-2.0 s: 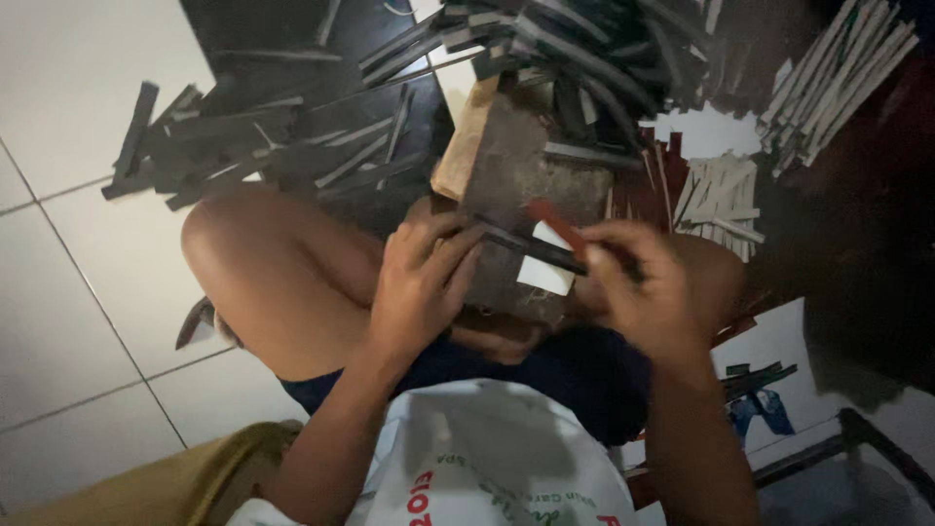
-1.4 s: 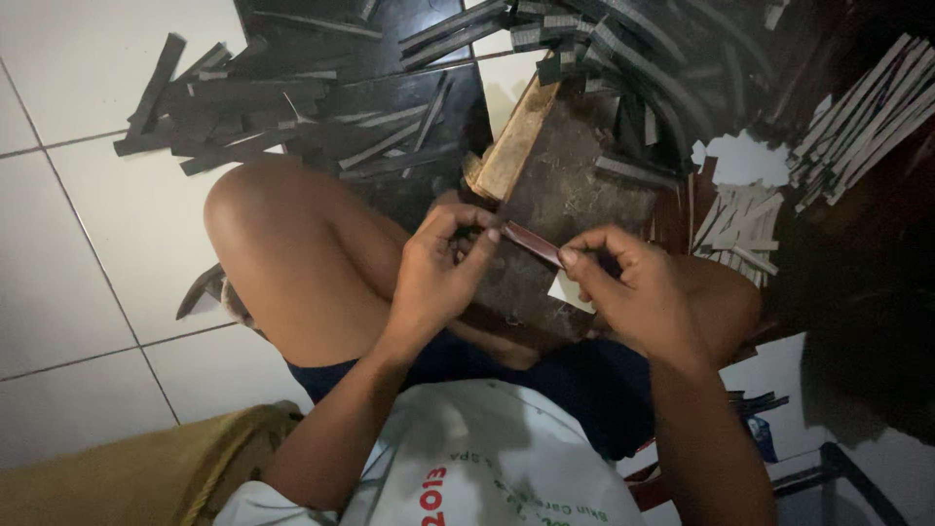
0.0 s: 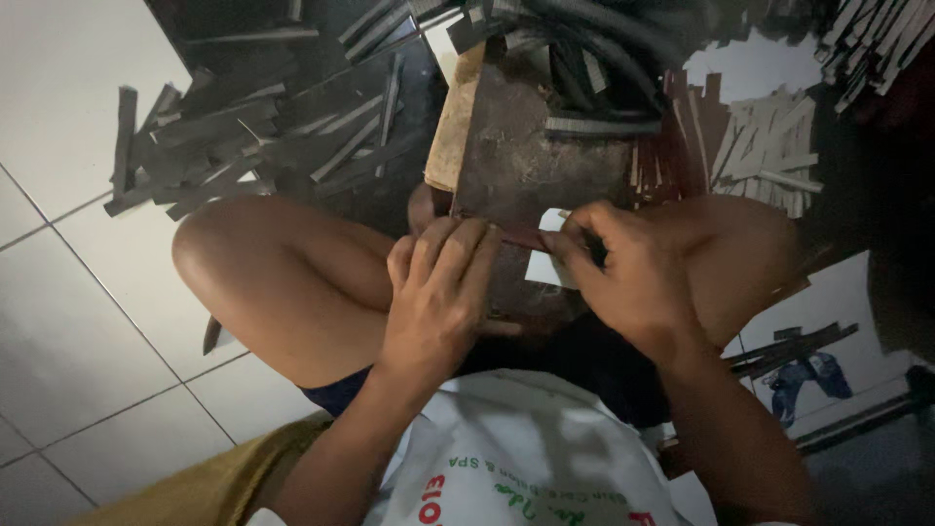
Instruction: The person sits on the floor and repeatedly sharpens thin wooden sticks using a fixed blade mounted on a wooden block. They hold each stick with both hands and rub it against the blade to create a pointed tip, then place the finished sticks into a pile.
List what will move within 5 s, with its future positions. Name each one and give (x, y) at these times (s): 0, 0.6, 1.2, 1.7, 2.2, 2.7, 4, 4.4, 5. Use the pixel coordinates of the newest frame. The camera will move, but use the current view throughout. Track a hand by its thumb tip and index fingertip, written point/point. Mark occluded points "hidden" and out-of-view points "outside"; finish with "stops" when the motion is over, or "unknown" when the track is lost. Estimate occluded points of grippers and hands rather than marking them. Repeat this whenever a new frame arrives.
left hand: (507, 302)/(490, 228) (492, 272)/(503, 230) (522, 294)/(535, 242) (560, 314)/(571, 253) (560, 310)/(585, 257) (558, 307)/(585, 263) (616, 292)/(616, 259) (574, 239)/(578, 227) (567, 253)/(580, 231)
right hand: (554, 241)/(571, 235) (569, 249)/(584, 240) (584, 250)/(595, 246) (608, 263)/(610, 245) (626, 249)/(618, 237) (597, 259)/(602, 244) (710, 379)/(699, 376) (814, 326)/(845, 326) (698, 100)/(713, 89)

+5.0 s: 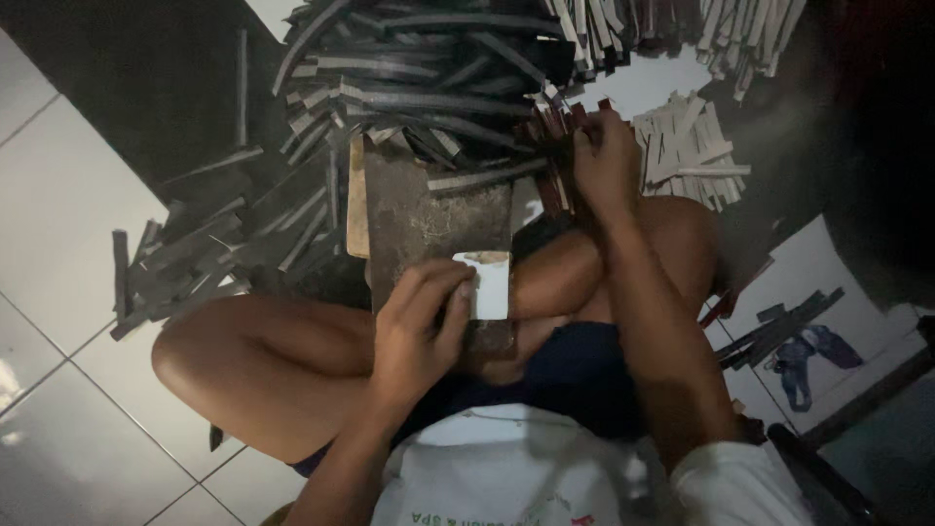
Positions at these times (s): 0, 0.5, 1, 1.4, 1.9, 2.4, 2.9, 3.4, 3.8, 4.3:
dark gray strip: hidden (499, 287) (425, 276) (437, 274) (382, 272) (386, 278) hidden hidden hidden hidden
reddish-brown strip: hidden hidden hidden (566, 168) (389, 286) (384, 270) (395, 275) (417, 275) (417, 275) (428, 275)
left hand: (461, 292)/(465, 270) (472, 324)/(463, 286) (364, 291)/(340, 261) (364, 276)/(358, 262) (368, 271)/(368, 260) (354, 272)/(365, 262) (363, 276)/(353, 256) (372, 297)/(378, 271) (416, 319)/(404, 275) (414, 321)/(409, 275)
right hand: (578, 129)/(588, 117) (571, 259)/(573, 233) (604, 136)/(615, 129) (563, 202)/(571, 182) (391, 276)/(399, 262) (399, 261)/(414, 259) (422, 270)/(440, 256) (454, 269)/(470, 259) (446, 273)/(471, 259) (485, 271)/(493, 265)

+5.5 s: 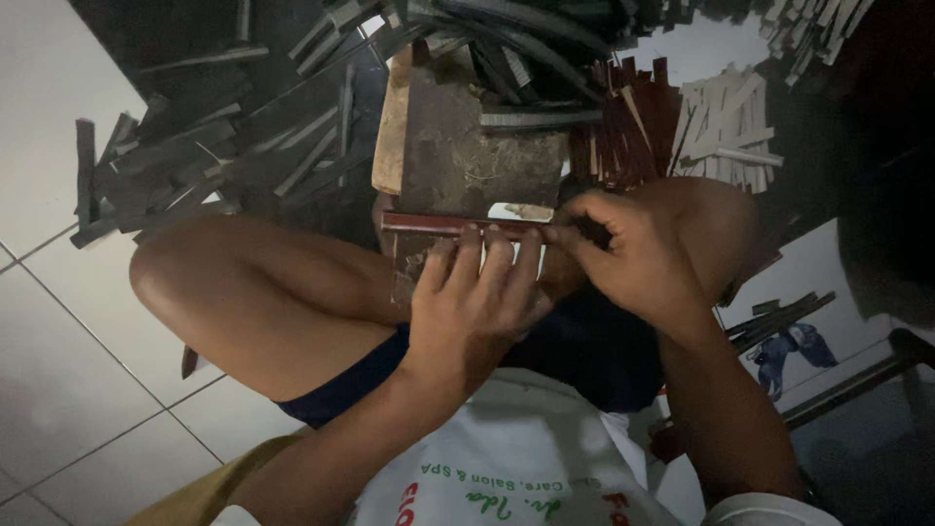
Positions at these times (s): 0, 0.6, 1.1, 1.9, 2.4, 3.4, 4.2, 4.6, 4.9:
reddish-brown strip: (467, 226) (469, 227) (495, 222) (551, 321) hidden hidden hidden hidden hidden
dark gray strip: (541, 118) (541, 118) (541, 118) (541, 118) (539, 122) (494, 209) (463, 213) hidden hidden
reddish-brown strip: hidden hidden hidden hidden hidden (663, 93) (434, 211) stops
left hand: (541, 286)/(532, 229) (513, 282)/(531, 232) (538, 298)/(536, 277) (532, 254)/(535, 260) (506, 165)/(510, 115) (404, 217)/(395, 194) (393, 210)/(393, 188) (387, 212)/(389, 186) (402, 210)/(393, 186)
right hand: (554, 233)/(557, 224) (547, 232)/(551, 238) (576, 295)/(566, 281) (582, 388)/(587, 384) (752, 345)/(786, 352) (654, 125)/(664, 112) (463, 202)/(467, 188) (468, 203)/(471, 193) (466, 205)/(472, 195)

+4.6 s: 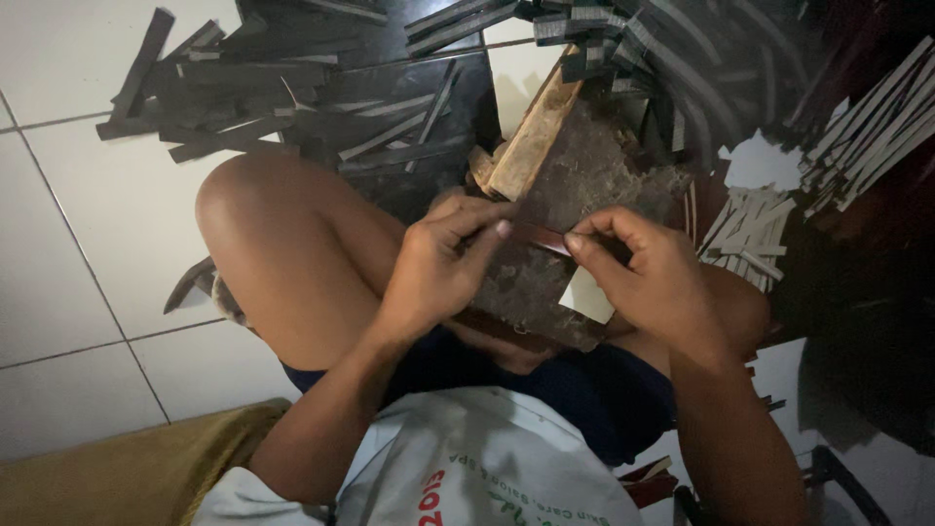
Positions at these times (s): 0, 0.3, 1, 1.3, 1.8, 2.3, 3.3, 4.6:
reddish-brown strip: (541, 238) (541, 238) (559, 248) (566, 249) (539, 231) (542, 235) (544, 239) (576, 255)
left hand: (506, 228)/(515, 205) (518, 230)/(514, 206) (516, 269)/(542, 243) (551, 293)/(572, 249) (524, 280)/(543, 232) (538, 283)/(557, 237) (561, 308)/(597, 256) (598, 332)/(588, 301)
right hand: (574, 243)/(574, 234) (572, 245)/(573, 236) (594, 260)/(605, 251) (589, 255)/(603, 244) (554, 234)/(574, 216) (609, 257)/(622, 246) (618, 266)/(632, 250) (629, 318)/(629, 308)

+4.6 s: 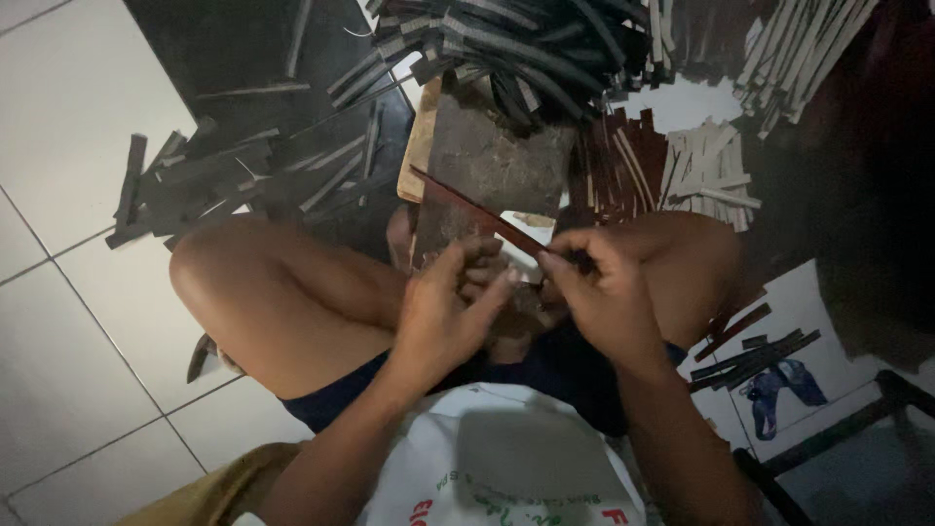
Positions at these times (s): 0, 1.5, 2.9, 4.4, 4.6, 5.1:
reddish-brown strip: hidden hidden (680, 132) (429, 258) (437, 258) (453, 263)
left hand: (512, 277)/(499, 253) (505, 236)/(508, 219) (480, 74)/(508, 31) (402, 251)/(405, 234) (417, 255)/(406, 234) (418, 270)/(426, 248)
right hand: (549, 260)/(553, 253) (766, 344)/(772, 345) (672, 141)/(685, 143) (453, 256)/(458, 248) (459, 256)/(464, 252) (486, 265)/(501, 261)

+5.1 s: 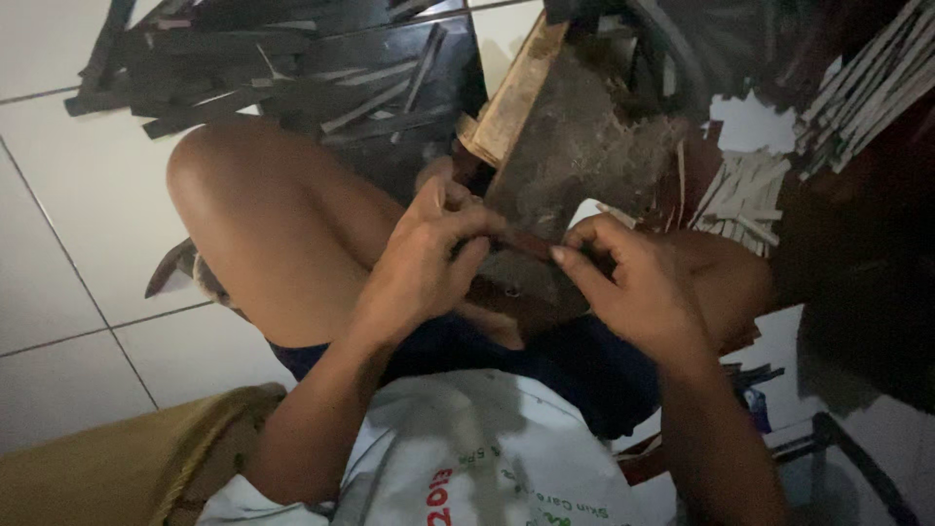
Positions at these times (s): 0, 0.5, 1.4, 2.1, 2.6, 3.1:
left hand: (488, 242)/(507, 221) (508, 294)/(513, 238) (518, 291)/(514, 240) (514, 291)/(524, 248) (562, 318)/(561, 258) (555, 312)/(566, 263)
right hand: (560, 253)/(571, 252) (559, 254)/(574, 253) (561, 260)/(571, 248) (581, 264)/(592, 260) (596, 271)/(600, 259) (598, 305)/(595, 269)

